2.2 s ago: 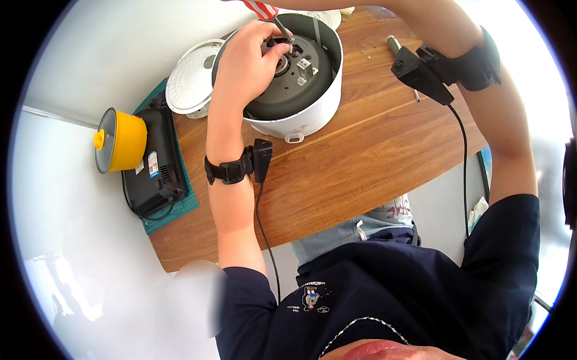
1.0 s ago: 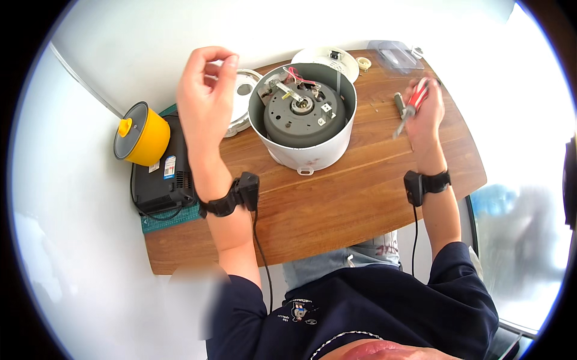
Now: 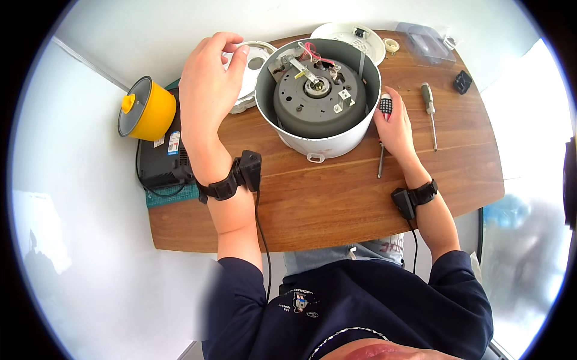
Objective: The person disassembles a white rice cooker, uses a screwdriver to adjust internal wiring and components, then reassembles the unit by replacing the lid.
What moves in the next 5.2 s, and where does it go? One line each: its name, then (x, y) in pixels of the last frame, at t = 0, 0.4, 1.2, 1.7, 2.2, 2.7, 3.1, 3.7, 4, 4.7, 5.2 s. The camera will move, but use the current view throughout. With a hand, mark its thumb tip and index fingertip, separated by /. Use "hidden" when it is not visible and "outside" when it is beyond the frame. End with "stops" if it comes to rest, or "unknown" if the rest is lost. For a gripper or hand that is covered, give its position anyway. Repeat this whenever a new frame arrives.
white vented rice cooker base cover: (349, 40) (349, 40) (349, 40) (349, 40) (349, 40) (349, 40) (349, 40) (345, 47) (341, 38) (312, 2) (300, 31)
left hand: (243, 49)/(237, 42) (262, 63)/(257, 49) (278, 53)/(279, 51) (282, 53)/(284, 50) (281, 52)/(282, 49) (277, 52)/(280, 51) (275, 54)/(278, 52) (261, 78)/(258, 81) (259, 71)/(260, 65) (226, 28)/outside (207, 27)/(210, 6)
right hand: (376, 109)/(388, 89) (375, 115)/(382, 94) (396, 90)/(393, 78) (330, 114)/(323, 75) (329, 115)/(317, 81) (331, 113)/(320, 86) (352, 80)/(344, 57) (373, 70)/(367, 66) (373, 61)/(371, 58) (407, 46)/(389, 19) (400, 23)/(372, 12)

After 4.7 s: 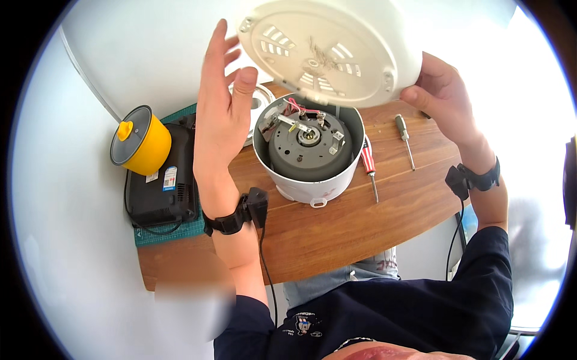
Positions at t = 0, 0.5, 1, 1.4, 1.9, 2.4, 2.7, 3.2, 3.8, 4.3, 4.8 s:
white vented rice cooker base cover: (326, 49) (306, 74) (306, 86) (330, 84) (312, 82) (321, 80) (308, 87) (308, 108) (305, 128) (313, 122) (324, 76)
left hand: (259, 65)/(232, 28) (236, 61)/(232, 41) (238, 63)/(246, 63) (252, 60)/(264, 78) (234, 57)/(250, 57) (261, 54)/(268, 48) (238, 54)/(265, 41) (265, 68)/(276, 63) (273, 87)/(288, 84) (274, 74)/(285, 67) (253, 55)/(242, 33)
right hand: (401, 88)/(385, 66) (390, 67)/(365, 57) (378, 71)/(354, 71) (373, 49)/(359, 51) (358, 32)/(330, 43) (365, 37)/(340, 43) (345, 34)/(345, 15) (348, 90)/(356, 70) (342, 127)/(356, 97) (355, 107)/(363, 85) (379, 72)/(367, 57)

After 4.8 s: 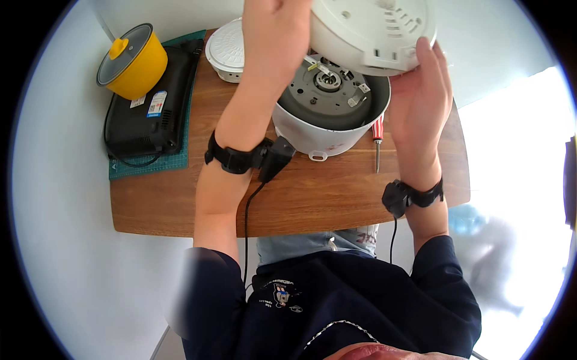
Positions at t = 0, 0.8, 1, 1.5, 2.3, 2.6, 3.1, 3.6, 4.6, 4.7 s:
white vented rice cooker base cover: (371, 22) (328, 27) (320, 33) (330, 50) (326, 69) (320, 70) (321, 66) (324, 74) stops
white rice cooker body: (329, 99) (329, 99) (329, 99) (329, 99) (329, 99) (329, 99) (321, 87) stops
left hand: outside outside (253, 6)/outside (264, 34)/(253, 23) (269, 69)/(263, 43) (258, 75)/(252, 52) (259, 46)/(268, 28) (258, 50)/(265, 28) (255, 46)/(269, 32) (255, 46)/(265, 31)
right hand: (431, 41)/(415, 24) outside outside (407, 27)/(359, 14) (378, 40)/(343, 32) (371, 41)/(343, 32) (378, 64)/(367, 42) (403, 68)/(374, 45) (394, 75)/(372, 42) (390, 73)/(371, 42)

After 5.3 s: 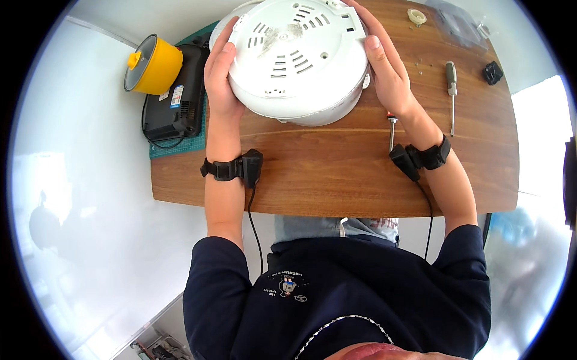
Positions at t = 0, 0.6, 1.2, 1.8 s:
white vented rice cooker base cover: (297, 51) (298, 53) (295, 60) (289, 63)
white rice cooker body: (304, 68) (306, 69) (302, 77) (298, 86)
left hand: (229, 45)/(242, 22) (236, 48)/(241, 21) (239, 43)/(248, 14) (223, 39)/(237, 12)
right hand: (375, 34)/(354, 1) (348, 50)/(357, 5) (337, 56)/(357, 4) (343, 44)/(355, 4)

